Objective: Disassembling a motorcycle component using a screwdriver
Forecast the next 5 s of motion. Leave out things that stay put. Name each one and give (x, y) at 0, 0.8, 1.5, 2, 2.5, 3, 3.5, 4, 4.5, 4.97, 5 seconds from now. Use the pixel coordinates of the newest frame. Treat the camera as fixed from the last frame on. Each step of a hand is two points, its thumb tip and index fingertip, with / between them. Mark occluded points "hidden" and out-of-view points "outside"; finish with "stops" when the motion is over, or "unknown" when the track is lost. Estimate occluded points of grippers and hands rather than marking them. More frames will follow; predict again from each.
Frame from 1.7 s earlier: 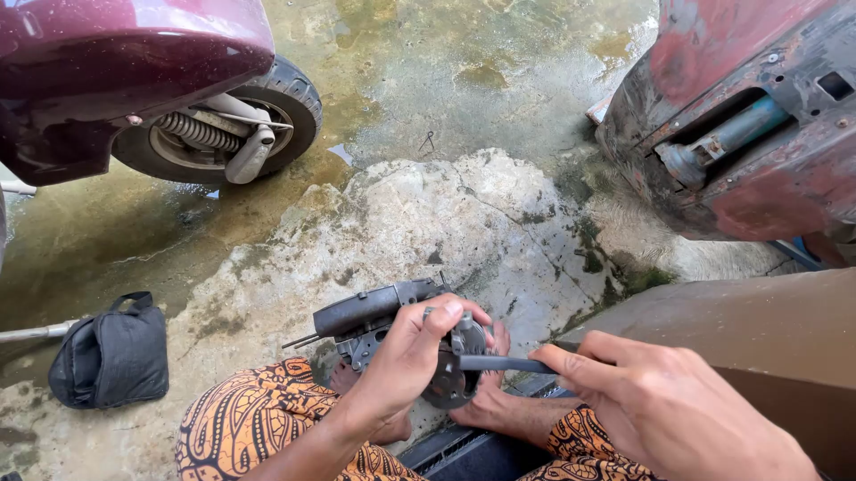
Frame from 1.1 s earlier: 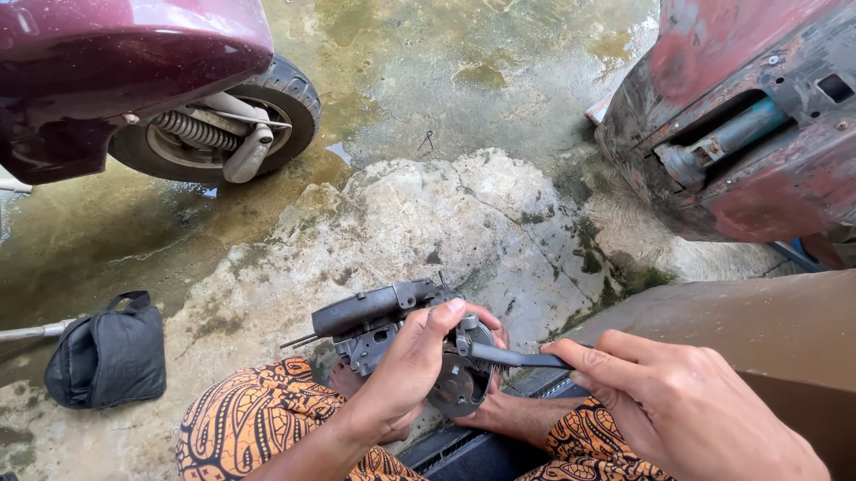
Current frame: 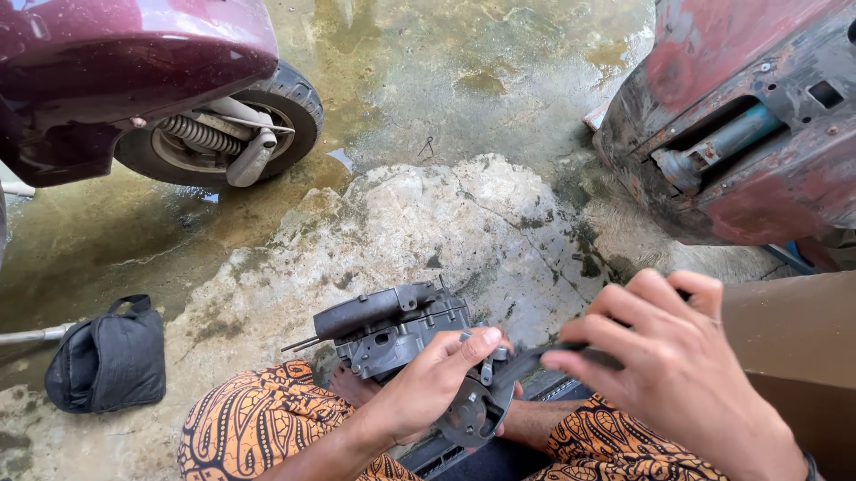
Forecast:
grey metal gear selector with round plate: (475, 398) (483, 396) (485, 402) (484, 398) (482, 391) (479, 382) (480, 378) (482, 382) (480, 384) stops
black-handled cleaning brush: (575, 342) (592, 331) (580, 347) (586, 331) (601, 310) (591, 310) (600, 303) (603, 330) (582, 345) (580, 341) (577, 348)
left hand: (497, 332)/(518, 376) (496, 330)/(522, 368) (499, 336)/(521, 368) (495, 330)/(516, 360) (488, 323)/(521, 357) (480, 309)/(515, 342) (475, 313)/(512, 338) (485, 320)/(516, 341) stops
right hand: (544, 358)/(570, 341) (557, 341)/(594, 330) (542, 367)/(580, 347) (558, 336)/(594, 327) (562, 317)/(604, 304) (549, 324)/(591, 298) (560, 308)/(604, 298) (560, 340)/(606, 329) (542, 348)/(576, 343) stops

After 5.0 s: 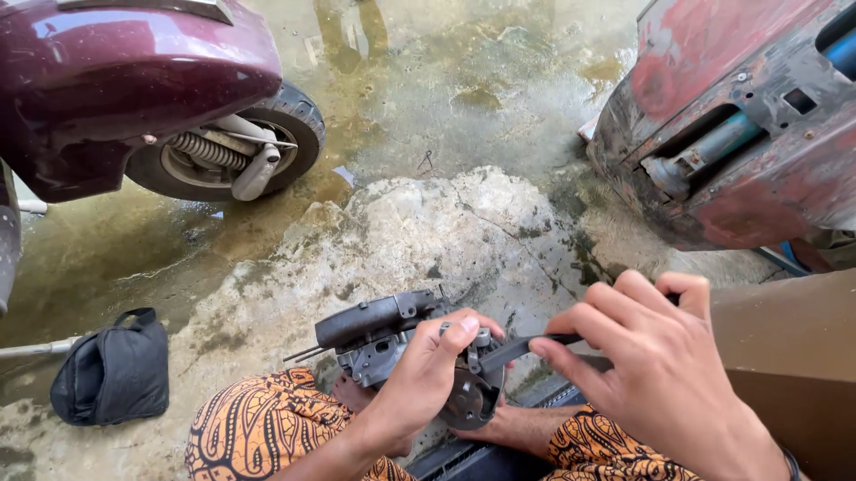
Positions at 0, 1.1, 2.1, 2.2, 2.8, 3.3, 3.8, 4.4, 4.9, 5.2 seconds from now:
grey metal gear selector with round plate: (473, 383) (473, 389) (468, 375) (471, 379) (470, 389) (472, 396) stops
black-handled cleaning brush: (562, 339) (557, 361) (560, 353) (562, 333) (547, 358) (561, 348) (539, 362) (561, 363) (553, 363) (531, 380)
left hand: (477, 316)/(505, 341) (482, 325)/(510, 355) (473, 314)/(502, 342) (476, 315)/(505, 343) (488, 329)/(509, 360) (495, 336)/(514, 370) (495, 334)/(514, 369) (500, 342)/(517, 379) (496, 338)/(512, 377) (493, 339)/(510, 373)
right hand: (534, 341)/(558, 339) (531, 374)/(552, 368) (530, 361)/(552, 351) (536, 335)/(558, 330) (527, 366)/(541, 355) (517, 379)/(530, 367) (523, 372)/(538, 359) (516, 398)/(532, 381) (510, 402)/(523, 384) (504, 408)/(521, 391)

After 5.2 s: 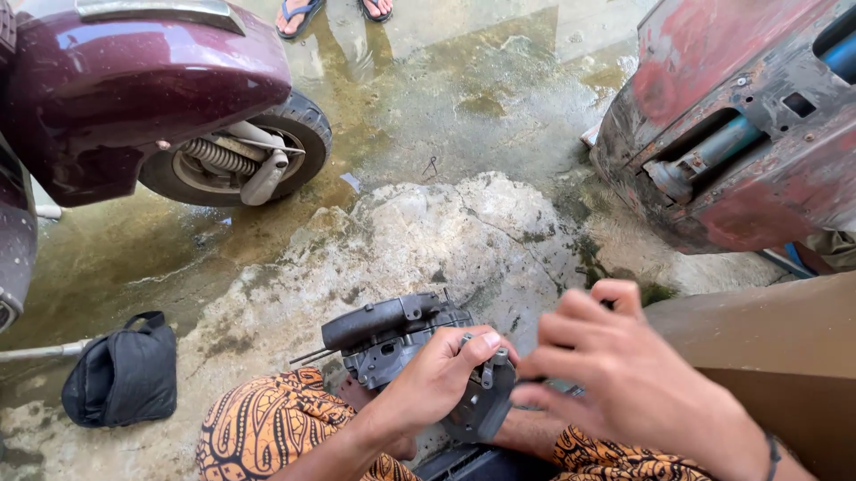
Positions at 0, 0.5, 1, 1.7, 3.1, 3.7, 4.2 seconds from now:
grey metal gear selector with round plate: (479, 397) (481, 398) (474, 389) (492, 376) (521, 324) (515, 346) (513, 365)
black-handled cleaning brush: (535, 374) (540, 364) (545, 344) (571, 336) (611, 318) (597, 343) (594, 342)
left hand: (498, 335)/(514, 369) (500, 335)/(517, 371) (490, 329)/(509, 359) (482, 319)/(520, 328) (506, 293)/(518, 276) (496, 300)/(528, 303) (513, 313)/(537, 334)
right hand: (509, 401)/(525, 384) (510, 385)/(538, 374) (515, 371)/(556, 347) (541, 353)/(559, 338) (575, 317)/(602, 318) (540, 343)/(574, 349) (547, 357)/(574, 351)

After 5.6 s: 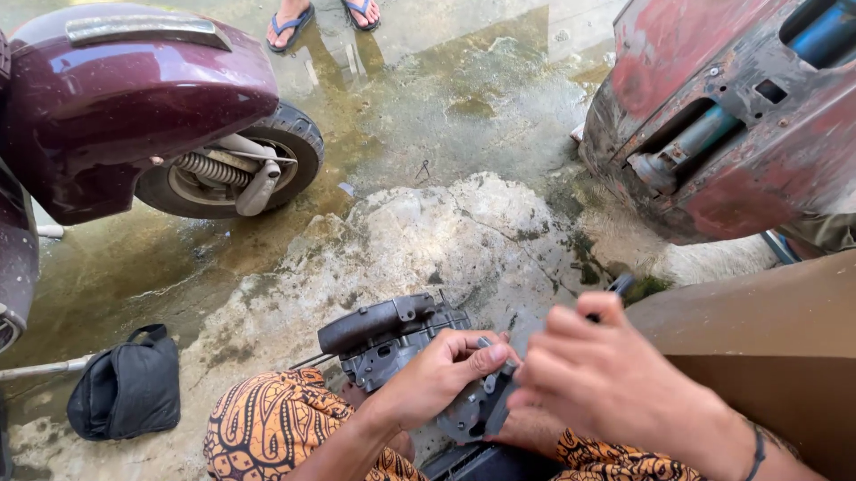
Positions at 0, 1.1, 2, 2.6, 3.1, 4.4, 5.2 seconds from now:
grey metal gear selector with round plate: (476, 400) (470, 400) (467, 399) (467, 399) (471, 376) (483, 361) (485, 325)
black-handled cleaning brush: (542, 354) (532, 360) (531, 356) (536, 357) (538, 342) (550, 325) (533, 318)
left hand: (505, 351)/(516, 374) (501, 353)/(511, 377) (499, 351)/(506, 379) (498, 353)/(499, 378) (496, 328)/(506, 351) (503, 311)/(518, 332) (462, 292)/(488, 263)
right hand: (501, 399)/(533, 385) (500, 396)/(539, 377) (501, 391)/(535, 374) (512, 388)/(539, 365) (508, 368)/(545, 349) (523, 346)/(561, 329) (529, 335)/(526, 310)

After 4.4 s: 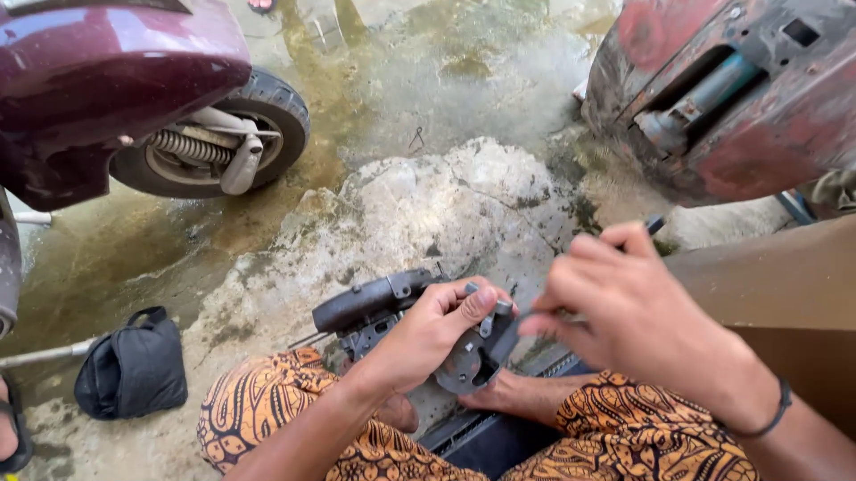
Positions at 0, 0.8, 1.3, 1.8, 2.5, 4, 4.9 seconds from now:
grey metal gear selector with round plate: (475, 347) (478, 307) (469, 298) (460, 297) (460, 299) (461, 295) (455, 291)
black-handled cleaning brush: (546, 309) (527, 301) (507, 310) (499, 323) (502, 323) (502, 335) (510, 317)
left hand: (495, 294)/(512, 315) (452, 274)/(480, 240) (454, 272)/(458, 257) (443, 272)/(441, 260) (447, 273)/(458, 251) (431, 274)/(452, 250) (435, 284)/(440, 250)
right hand: (517, 332)/(558, 313) (523, 319)/(520, 293) (501, 346)/(488, 321) (490, 367)/(483, 328) (497, 348)/(502, 339) (463, 369)/(495, 300) (462, 345)/(485, 279)

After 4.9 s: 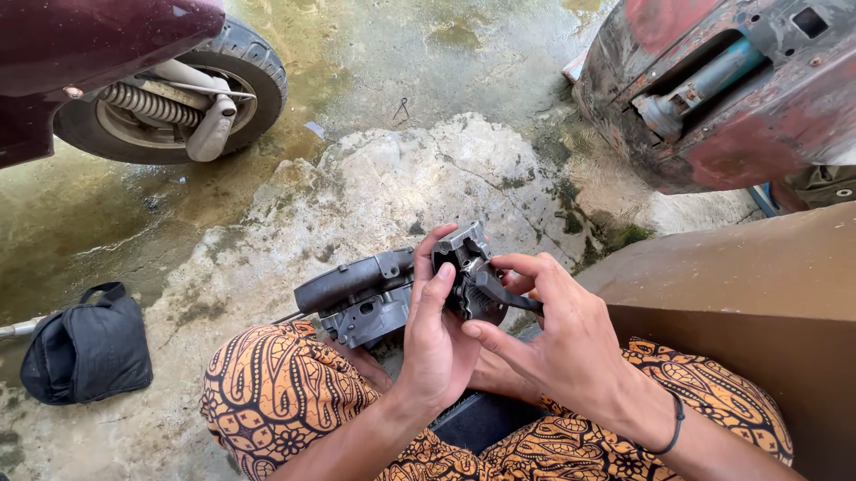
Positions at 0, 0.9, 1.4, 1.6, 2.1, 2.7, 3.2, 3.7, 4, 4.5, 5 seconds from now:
grey metal gear selector with round plate: (468, 275) (463, 275) (455, 269) (457, 276) (455, 281) (461, 285) (461, 285) (478, 298) (479, 302) (495, 295) (501, 293)
black-handled cleaning brush: (524, 303) (526, 299) (535, 282) (523, 281) (507, 304) (503, 296) (505, 295) (542, 295) (535, 309) (554, 299) (576, 288)
left hand: (449, 268)/(452, 232) (441, 285)/(445, 247) (440, 264)/(434, 224) (426, 262)/(436, 234) (424, 262)/(444, 235) (427, 258)/(455, 238) (425, 257)/(452, 237) (437, 269)/(484, 259) (442, 269)/(486, 257) (493, 312)/(504, 239) (513, 324)/(510, 245)
right hand: (473, 331)/(498, 264) (476, 306)/(493, 274) (519, 290)/(514, 271) (507, 290)/(507, 262) (509, 323)/(493, 300) (511, 305)/(501, 284) (512, 306)/(508, 279) (493, 323)/(511, 243) (504, 313)/(492, 258) (525, 314)/(516, 242) (533, 294)/(530, 232)

